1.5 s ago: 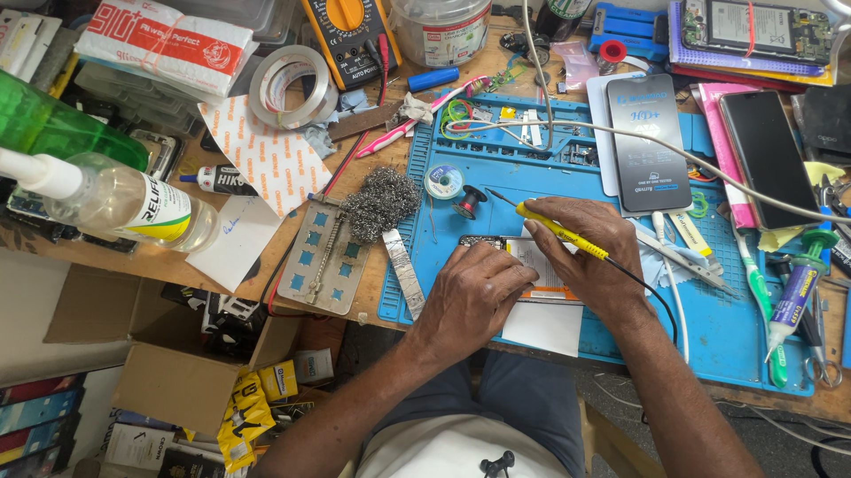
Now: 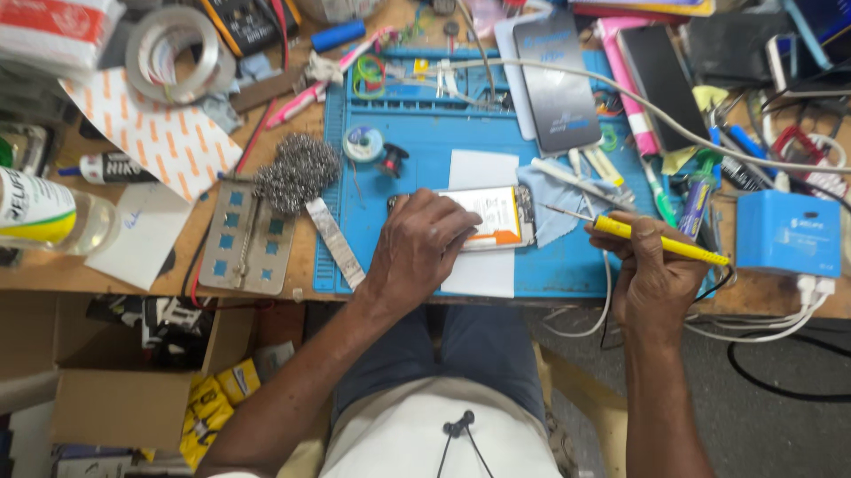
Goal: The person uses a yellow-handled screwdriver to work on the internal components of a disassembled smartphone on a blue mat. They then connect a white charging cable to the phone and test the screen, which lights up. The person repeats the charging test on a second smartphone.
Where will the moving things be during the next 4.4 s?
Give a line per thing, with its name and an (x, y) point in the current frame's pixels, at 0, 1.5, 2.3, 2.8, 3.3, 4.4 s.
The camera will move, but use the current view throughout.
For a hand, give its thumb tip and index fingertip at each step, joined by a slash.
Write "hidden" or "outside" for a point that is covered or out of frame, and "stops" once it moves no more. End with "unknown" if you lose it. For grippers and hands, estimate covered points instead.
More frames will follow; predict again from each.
yellow-handled soldering iron: (645, 236) (626, 239) (686, 387) (659, 403) (705, 395) (695, 377)
right hand: (643, 223)/(625, 219) (603, 228)/(599, 217) (666, 378)/(678, 361) (638, 387)/(658, 376) (690, 366)/(705, 358) (672, 349)/(692, 339)

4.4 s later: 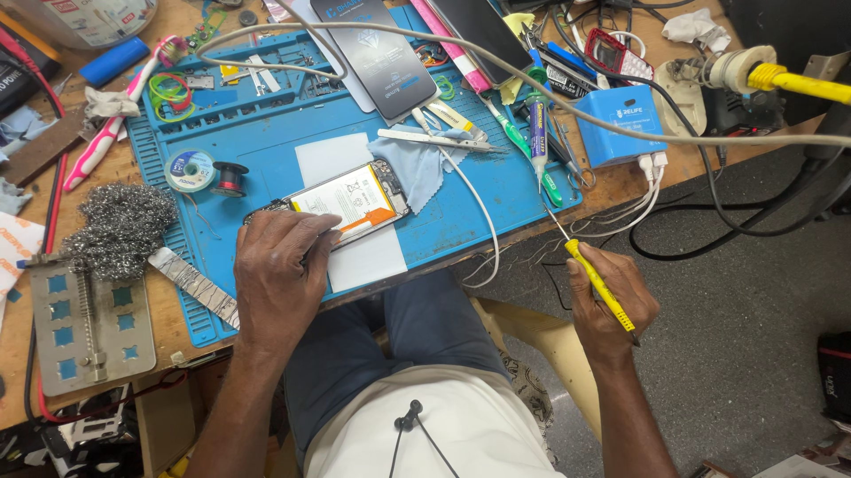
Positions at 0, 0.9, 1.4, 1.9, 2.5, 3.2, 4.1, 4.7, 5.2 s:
yellow-handled soldering iron: (594, 278) (592, 278) (592, 278) (593, 278) (611, 281) (565, 239) (498, 179) stops
left hand: (336, 236)/(333, 219) (336, 236)/(333, 219) (336, 235)/(332, 219) (336, 235)/(332, 219) (337, 235)/(333, 219) (341, 239)/(340, 221) (348, 240)/(347, 223) stops
right hand: (570, 260)/(582, 245) (568, 262)/(580, 247) (568, 262)/(581, 246) (569, 261)/(581, 246) (585, 265)/(596, 250) (562, 229)/(549, 218) (473, 185)/(467, 169) stops

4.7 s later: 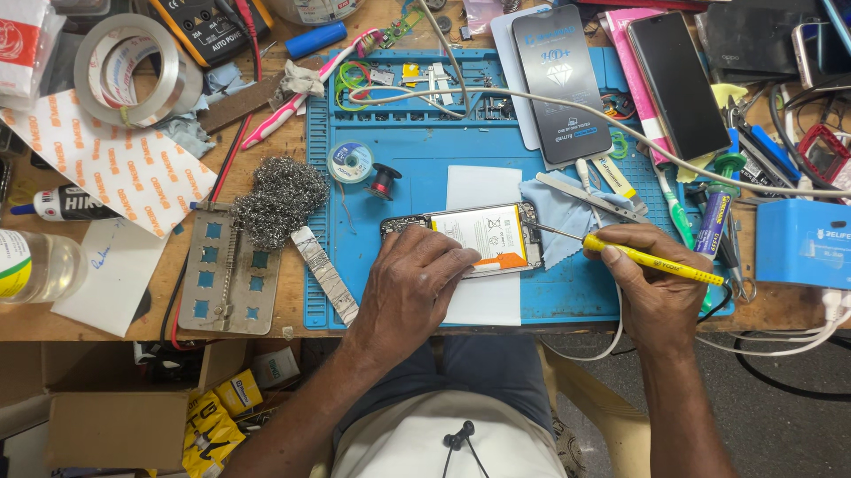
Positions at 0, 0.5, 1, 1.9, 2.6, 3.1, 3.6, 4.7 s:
left hand: (464, 270)/(471, 254) (463, 270)/(471, 254) (462, 271)/(473, 254) (464, 270)/(472, 254) (464, 270)/(472, 254) (469, 264)/(476, 252) (490, 245)/(495, 236) (462, 251)/(501, 229)
right hand: (606, 252)/(605, 234) (608, 251)/(610, 232) (608, 251)/(607, 233) (615, 245)/(614, 229) (613, 244)/(610, 228) (619, 242)/(617, 226) stops

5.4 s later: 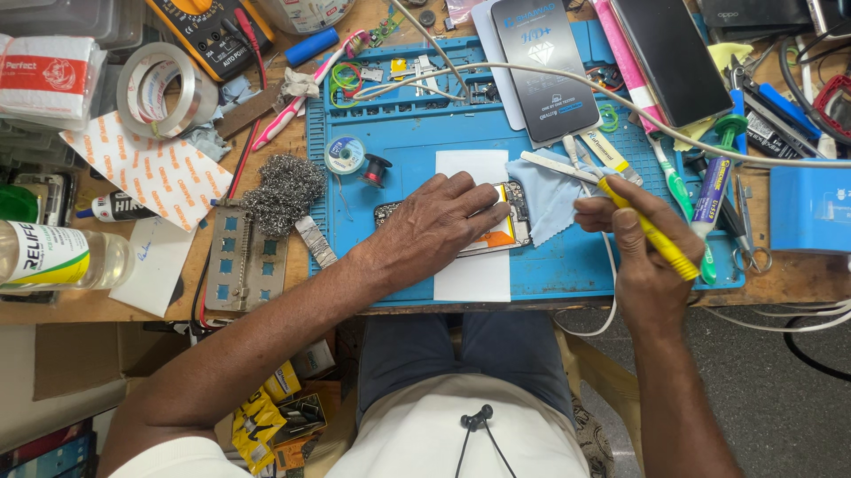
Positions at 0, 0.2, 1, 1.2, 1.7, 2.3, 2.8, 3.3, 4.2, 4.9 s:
yellow-handled soldering iron: (640, 222) (595, 226) (644, 238) (636, 239) (632, 235) stops
right hand: (616, 211)/(611, 182) (566, 225)/(559, 198) (598, 224)/(604, 207) (592, 227)/(596, 211) (589, 225)/(589, 210) stops

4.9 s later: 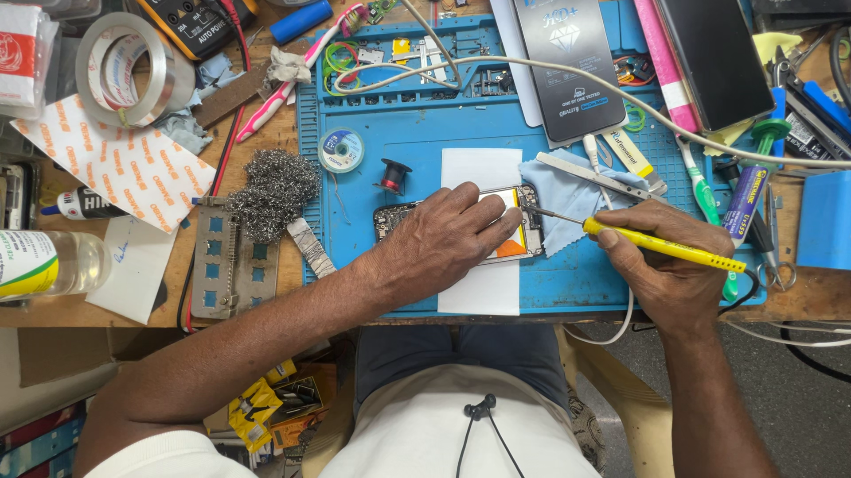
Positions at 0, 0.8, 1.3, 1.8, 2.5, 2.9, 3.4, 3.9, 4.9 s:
yellow-handled soldering iron: (649, 243) (649, 243) (654, 230) (659, 228) (653, 229) (656, 230) (653, 230) (673, 225) (689, 238)
right hand: (601, 231)/(603, 213) (601, 232)/(605, 214) (609, 220)/(610, 207) (615, 218)/(616, 207) (611, 220)/(610, 205) (611, 220)/(611, 207) (610, 219)/(610, 206) (637, 212)/(634, 206) (655, 221)/(652, 206)

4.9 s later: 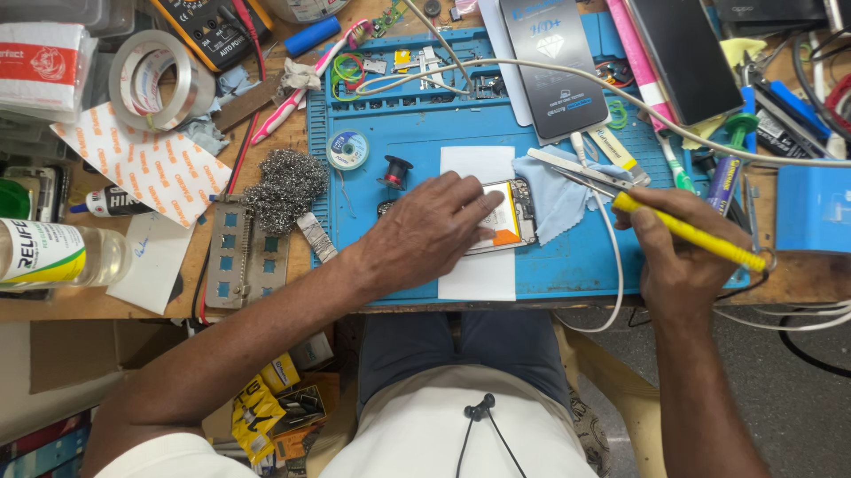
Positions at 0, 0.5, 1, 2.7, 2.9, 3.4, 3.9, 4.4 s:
yellow-handled soldering iron: (673, 224) outside outside hidden hidden hidden hidden hidden
left hand: (493, 234)/(499, 195) (407, 293)/(398, 255) (376, 307)/(358, 271) (418, 251)/(396, 180) (422, 258)/(403, 191) (435, 270)/(425, 220) (496, 270)/(495, 210) (494, 264)/(497, 207)
right hand: (641, 210)/(638, 197) outside outside (733, 328)/(754, 317) (625, 287)/(633, 265) (576, 175)/(546, 160) (560, 207)/(528, 197) (562, 205)/(528, 198)

